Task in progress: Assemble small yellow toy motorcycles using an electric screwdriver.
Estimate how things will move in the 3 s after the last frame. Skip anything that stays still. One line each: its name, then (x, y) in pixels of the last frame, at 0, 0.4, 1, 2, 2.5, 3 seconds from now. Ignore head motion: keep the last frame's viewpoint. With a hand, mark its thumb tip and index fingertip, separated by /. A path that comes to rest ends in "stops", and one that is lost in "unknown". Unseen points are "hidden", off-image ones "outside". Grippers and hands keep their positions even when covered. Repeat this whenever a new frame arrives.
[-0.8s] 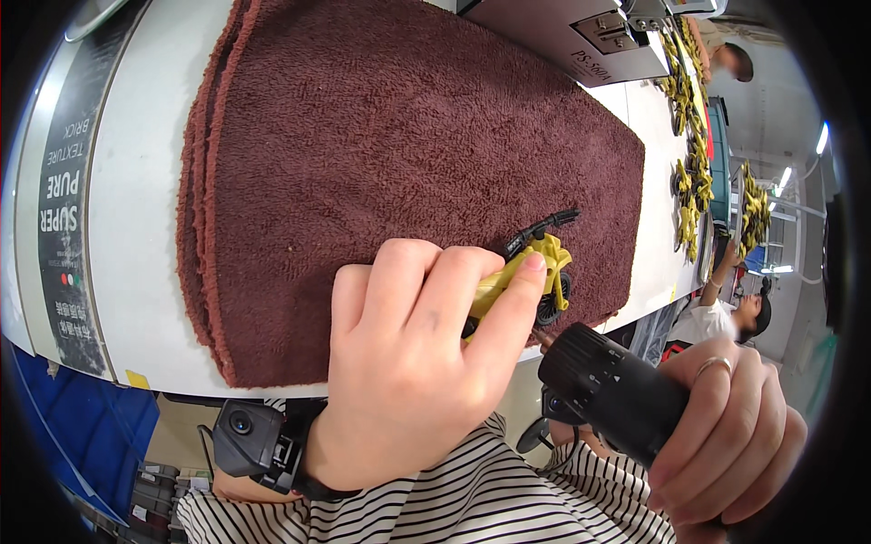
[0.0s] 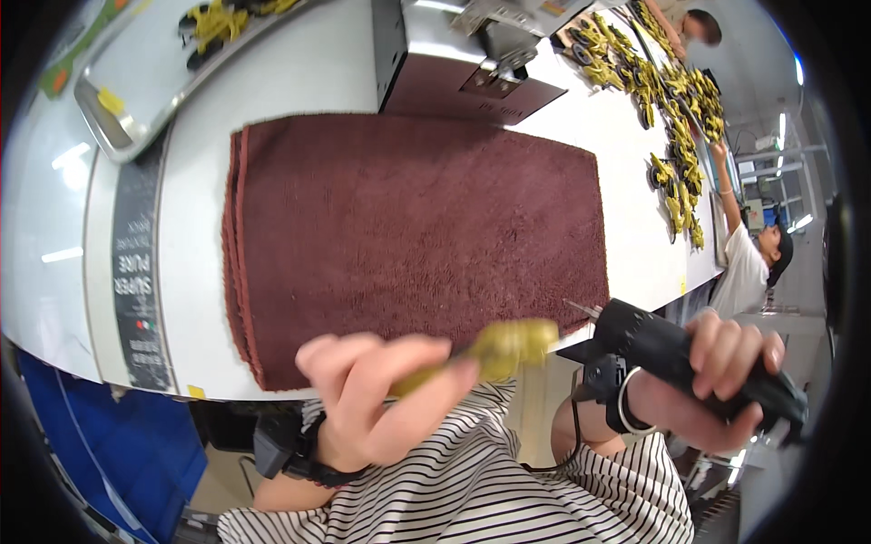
yellow toy motorcycle: (470, 359) (446, 441) (257, 420) (593, 75) (622, 81) (639, 86)
black electric screwdriver: (694, 364) (689, 322) (703, 337) (729, 263) (718, 216) (714, 215)
left hand: (460, 380)/(447, 363) (464, 392)/(419, 461) (221, 432)/(178, 435) (604, 131)/(592, 91) (661, 75)/(647, 45) (645, 97)/(640, 82)
right hand: (746, 422)/(766, 358) (717, 325)/(716, 275) (710, 346)/(707, 307) (753, 275)/(749, 261) (737, 227)/(733, 213) (729, 224)/(725, 209)

